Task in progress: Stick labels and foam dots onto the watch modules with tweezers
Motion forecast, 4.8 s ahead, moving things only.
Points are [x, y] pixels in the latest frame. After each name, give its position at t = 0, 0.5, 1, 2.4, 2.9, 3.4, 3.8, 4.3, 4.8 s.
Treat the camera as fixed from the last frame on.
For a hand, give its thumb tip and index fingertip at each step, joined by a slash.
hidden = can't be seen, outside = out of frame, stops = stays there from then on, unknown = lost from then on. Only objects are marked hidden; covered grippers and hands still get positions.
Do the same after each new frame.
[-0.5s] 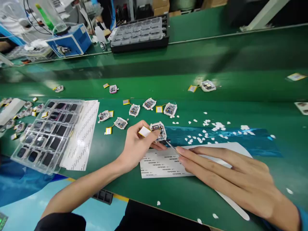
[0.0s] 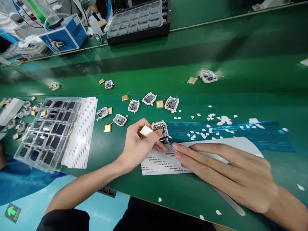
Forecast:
metal tweezers: [205, 180] [205, 171] [218, 172] hidden hidden hidden [204, 168] [196, 170] [191, 170]
white watch module with battery: [160, 131] [162, 130] [162, 127] [105, 82] stops
purple watch module with battery: [109, 85] [109, 85] [109, 85] [137, 90] [175, 145] [176, 146] [173, 146] [169, 147] [168, 149]
left hand: [169, 131]/[151, 133] [169, 130]/[157, 126] [168, 128]/[161, 119] [132, 86]/[131, 88] [180, 149]/[181, 144] [182, 150]/[173, 142] [180, 144]/[174, 140] [175, 148]/[174, 143] [173, 147]/[176, 144]
right hand: [197, 162]/[179, 153] [192, 156]/[180, 148] [197, 153]/[183, 146] unknown

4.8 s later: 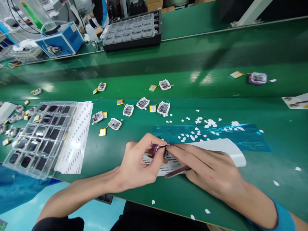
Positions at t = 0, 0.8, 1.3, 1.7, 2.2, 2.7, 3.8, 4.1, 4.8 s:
metal tweezers: [179, 171] [183, 172] [183, 171] [179, 177] [194, 159] hidden [230, 148] [230, 147] [221, 147]
purple watch module with battery: [159, 151] [164, 156] [164, 153] [164, 155] [167, 157] [177, 174] [180, 164] [179, 164] [169, 150]
left hand: [163, 150]/[166, 147] [172, 155]/[174, 157] [169, 154]/[168, 149] [167, 155]/[167, 152] [168, 155]/[168, 154] [187, 178]/[191, 178] [174, 162]/[178, 165] [176, 164]/[179, 166] [173, 159]/[180, 140]
right hand: [194, 151]/[169, 150] [189, 155]/[173, 140] [191, 154]/[175, 143] [186, 160]/[171, 149] [179, 151]/[171, 148] unknown

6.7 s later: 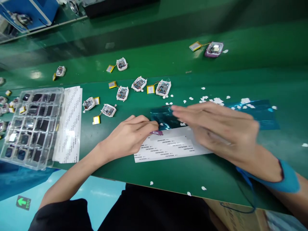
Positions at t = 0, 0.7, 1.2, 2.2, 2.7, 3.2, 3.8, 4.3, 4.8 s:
metal tweezers: [212, 133] [210, 166] [189, 164] [192, 163] [185, 159] [197, 158] [211, 156] [203, 157] [215, 156]
purple watch module with battery: [156, 132] [148, 114] [139, 116] [135, 114] [95, 89] [71, 74] stops
white watch module with battery: [122, 64] [122, 64] [122, 64] [122, 64] [122, 64] [150, 100] [169, 135] [165, 138] [166, 142]
left hand: [149, 131]/[157, 132] [153, 111]/[147, 117] [155, 117]/[140, 123] [154, 116]/[150, 103] [92, 69]/[94, 63] [150, 92]/[146, 89] [174, 134]/[180, 125] [167, 135]/[171, 130] [174, 140]/[177, 136]
right hand: [186, 126]/[174, 117] [199, 148]/[179, 136] [181, 145]/[161, 139] [184, 147]/[167, 137] [199, 156]/[173, 155] unknown

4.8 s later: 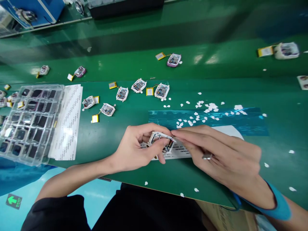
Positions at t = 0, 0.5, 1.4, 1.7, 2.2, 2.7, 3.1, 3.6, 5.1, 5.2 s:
metal tweezers: [207, 157] [194, 162] [195, 164] [196, 169] [192, 160] [180, 163] [176, 161] [208, 148] [234, 129] [226, 129]
white watch module with battery: [161, 142] [154, 139] [160, 145] [160, 147] [161, 144] [160, 143] [159, 144] [166, 147] [168, 136] [168, 136]
left hand: [169, 140]/[173, 137] [166, 134]/[166, 137] [167, 139]/[166, 145] [174, 142]/[166, 148] [167, 142]/[163, 133] [162, 143]/[164, 139] [163, 141]/[160, 143] [174, 151]/[175, 146] [172, 142]/[180, 129] [174, 145]/[180, 129]
right hand: [187, 134]/[173, 135] [185, 144]/[170, 137] [181, 142]/[168, 135] [181, 146]/[167, 137] [188, 140]/[171, 131] [187, 146]/[171, 140] [183, 142]/[169, 140] [183, 136]/[180, 144] [210, 122]/[196, 131] [204, 124]/[191, 131]

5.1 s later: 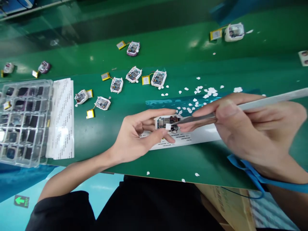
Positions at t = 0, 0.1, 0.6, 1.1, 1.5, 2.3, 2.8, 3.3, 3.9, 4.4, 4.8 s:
metal tweezers: [241, 108] [231, 110] [224, 110] [224, 110] [224, 110] [195, 108] [192, 129] [228, 128] [191, 149] [185, 150] [184, 145]
white watch module with battery: [168, 124] [169, 125] [170, 126] [170, 127] [169, 128] [146, 109] [148, 123] [134, 95] [146, 107] stops
left hand: [172, 130]/[180, 116] [174, 133]/[179, 116] [173, 136]/[178, 116] [171, 135]/[178, 116] [172, 136]/[177, 117] [145, 107]/[154, 107] [148, 120]/[154, 121] [135, 96]/[138, 99] [148, 106]/[134, 115] [155, 105]/[139, 112] [151, 104]/[141, 98]
right hand: [212, 104]/[197, 116] [206, 107]/[193, 116] [202, 104]/[188, 118] [197, 107]/[185, 121] [197, 107]/[184, 124] [175, 109]/[162, 112] [175, 119]/[161, 118] [197, 112]/[198, 98] [178, 133]/[162, 132] [174, 134]/[154, 130] [178, 134]/[163, 123]

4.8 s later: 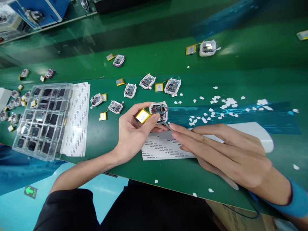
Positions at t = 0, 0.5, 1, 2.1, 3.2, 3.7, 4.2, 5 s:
metal tweezers: [201, 157] [214, 168] [220, 169] [222, 151] hidden hidden [206, 158] [213, 133]
white watch module with battery: [159, 112] [129, 80] hidden [79, 69] stops
purple watch module with battery: [119, 60] [119, 60] hidden [181, 134] hidden hidden [172, 136] [178, 146]
left hand: [166, 112]/[155, 105] [130, 82]/[121, 71] unknown
right hand: [193, 144]/[179, 133] [199, 145]/[186, 141] [210, 150]/[193, 148] [200, 132]/[192, 132] unknown

